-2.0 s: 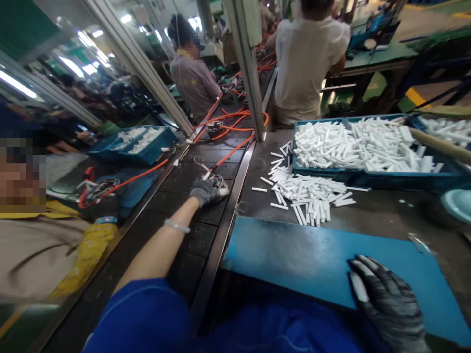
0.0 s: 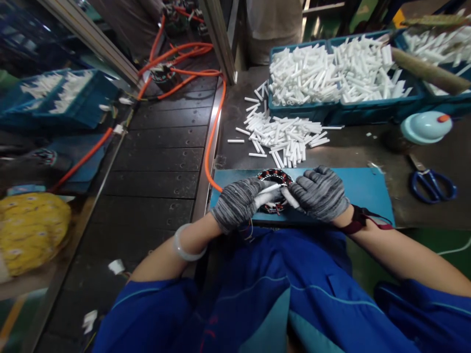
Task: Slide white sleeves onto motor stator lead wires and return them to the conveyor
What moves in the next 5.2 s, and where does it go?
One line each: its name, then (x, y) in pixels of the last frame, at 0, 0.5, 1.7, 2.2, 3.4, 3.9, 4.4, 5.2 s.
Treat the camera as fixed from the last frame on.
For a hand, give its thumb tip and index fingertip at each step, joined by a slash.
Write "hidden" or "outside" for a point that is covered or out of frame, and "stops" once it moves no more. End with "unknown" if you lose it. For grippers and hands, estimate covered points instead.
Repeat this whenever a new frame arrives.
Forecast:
motor stator with orange cable: (274, 191) (281, 199) (279, 201) (282, 201) (271, 188) (273, 190) stops
handful of white sleeves: hidden hidden hidden hidden hidden hidden (350, 73) (350, 138)
right hand: (284, 188)/(295, 195) (306, 185)/(297, 176) (278, 193)/(277, 192) (297, 193)/(290, 189) (291, 185)/(297, 199) (354, 72)/(370, 54) (338, 85)/(345, 68) (344, 141)/(340, 131)

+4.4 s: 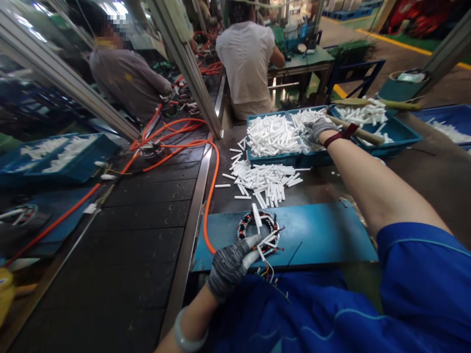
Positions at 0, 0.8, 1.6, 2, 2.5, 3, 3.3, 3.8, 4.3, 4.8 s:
handful of white sleeves: (308, 129) (316, 180) (317, 198) stops
white sleeve: hidden hidden hidden (313, 216) (289, 237) (278, 249) (277, 247) (280, 253) (278, 250) (287, 250)
left hand: (255, 248)/(261, 236) (256, 249)/(261, 238) (260, 257)/(265, 244) (263, 250)/(265, 239) (263, 251)/(266, 240) (266, 255)/(271, 242) (268, 255)/(270, 241) (265, 257)/(272, 243) (266, 254)/(265, 237) (264, 258)/(262, 240)
right hand: (302, 136)/(305, 125) (314, 181)/(310, 173) (318, 214)/(314, 208) (310, 218)/(303, 214) (293, 241)/(289, 235) (277, 255)/(278, 257) (279, 248)/(277, 249) (281, 246)/(282, 270) (275, 255)/(274, 249) unknown

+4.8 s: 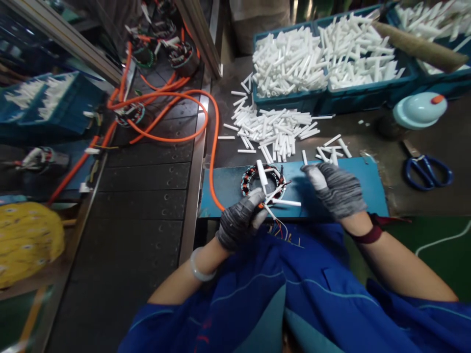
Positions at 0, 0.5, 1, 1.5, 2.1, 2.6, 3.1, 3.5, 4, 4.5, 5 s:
motor stator with orange cable: (263, 185) (260, 183) (262, 183) (262, 183) (264, 182) (209, 201) outside stops
white sleeve: (288, 203) (285, 194) (287, 194) (286, 195) (288, 196) (241, 216) (147, 255) outside stops
white sleeve: (305, 158) (298, 175) (292, 182) (288, 179) (294, 180) (245, 202) (158, 242) (14, 307) stops
left hand: (265, 208)/(264, 192) (259, 201)/(264, 189) (261, 203)/(272, 192) (265, 203)/(277, 189) (274, 206)/(280, 187) unknown

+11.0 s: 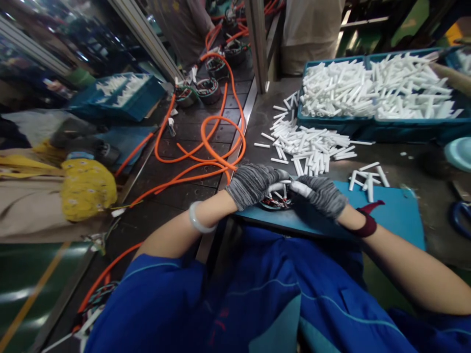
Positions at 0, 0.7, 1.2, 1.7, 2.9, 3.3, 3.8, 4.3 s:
left hand: (283, 185)/(284, 176) (282, 193)/(274, 194) (275, 191)/(279, 190) (273, 197)/(279, 183) (257, 208)/(266, 188) (286, 220)/(278, 180) (263, 208)/(276, 197) (269, 206)/(286, 197)
right hand: (288, 184)/(295, 196) (289, 184)/(303, 198) (288, 192)/(275, 185) (282, 190)/(274, 186) (338, 189)/(337, 184) (348, 185)/(353, 182) (307, 194)/(301, 189) (290, 194)/(293, 199)

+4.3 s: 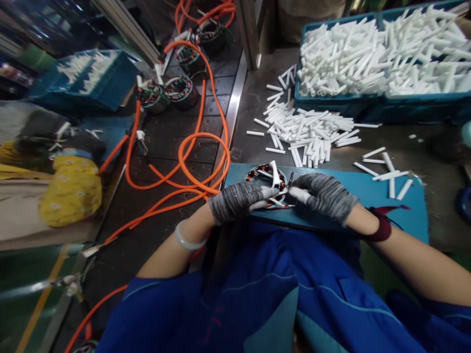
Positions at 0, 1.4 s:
white sleeve: (289, 191) (298, 184)
right hand: (287, 189)/(290, 193) (313, 195)/(308, 190)

